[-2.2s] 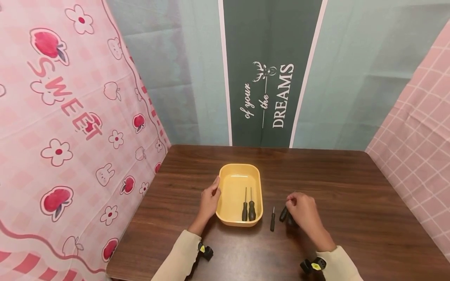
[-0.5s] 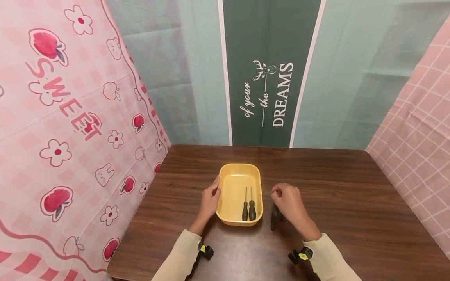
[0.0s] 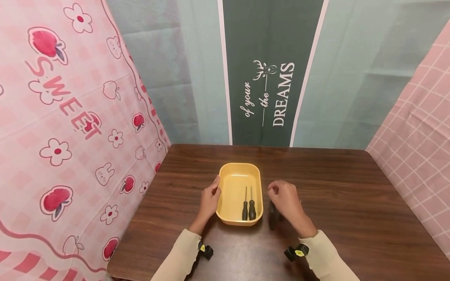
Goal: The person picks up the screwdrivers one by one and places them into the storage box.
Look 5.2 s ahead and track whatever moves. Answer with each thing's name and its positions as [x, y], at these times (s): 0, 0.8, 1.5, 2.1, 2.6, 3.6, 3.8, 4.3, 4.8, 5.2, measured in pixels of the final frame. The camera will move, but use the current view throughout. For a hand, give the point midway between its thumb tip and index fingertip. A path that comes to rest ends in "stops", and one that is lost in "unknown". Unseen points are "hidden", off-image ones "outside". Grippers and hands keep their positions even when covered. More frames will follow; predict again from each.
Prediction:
short black-handled screwdriver: [271, 205] [267, 203] [262, 202] [257, 201] [254, 202] [247, 203] [246, 203] [245, 202] stops
right hand: [276, 192] [271, 189] [267, 188] [261, 188] [258, 189] [251, 189] [250, 189] [248, 189] stops

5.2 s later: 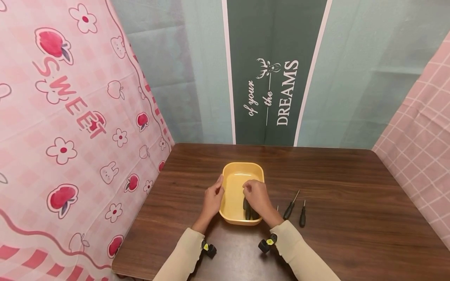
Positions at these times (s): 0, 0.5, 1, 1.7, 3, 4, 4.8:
right hand: [249, 189] [247, 190] [247, 190] [246, 192] [247, 197] stops

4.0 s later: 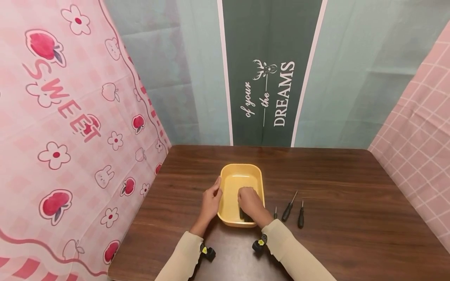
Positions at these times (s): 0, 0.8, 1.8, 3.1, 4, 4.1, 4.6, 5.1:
right hand: [247, 201] [247, 201] [244, 199] [249, 189] [262, 189] [263, 189] [271, 190] [280, 194]

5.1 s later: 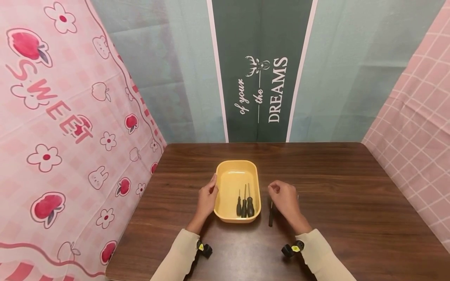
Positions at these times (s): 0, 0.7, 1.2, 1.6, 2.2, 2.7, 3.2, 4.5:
right hand: [275, 189] [281, 194] [283, 196] [284, 197] stops

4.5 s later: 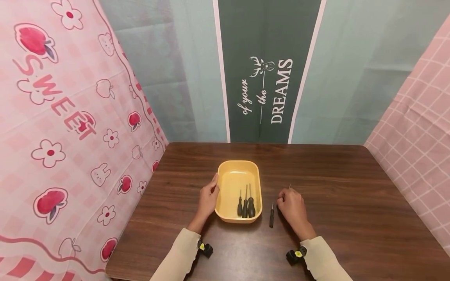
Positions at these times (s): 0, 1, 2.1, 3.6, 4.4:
long black-handled screwdriver: [284, 200] [280, 196] [276, 194] [270, 190] [265, 188]
right hand: [287, 201] [283, 196] [279, 195] [272, 191] [267, 189]

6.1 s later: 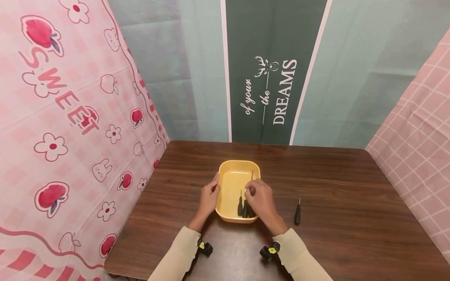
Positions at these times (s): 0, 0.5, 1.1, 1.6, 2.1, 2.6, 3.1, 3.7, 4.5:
long black-handled screwdriver: [250, 189] [247, 190] [245, 190] [243, 192] [243, 192] [242, 195] [242, 197] stops
right hand: [252, 192] [249, 192] [247, 193] [245, 193] [245, 194] [244, 196] [243, 198] stops

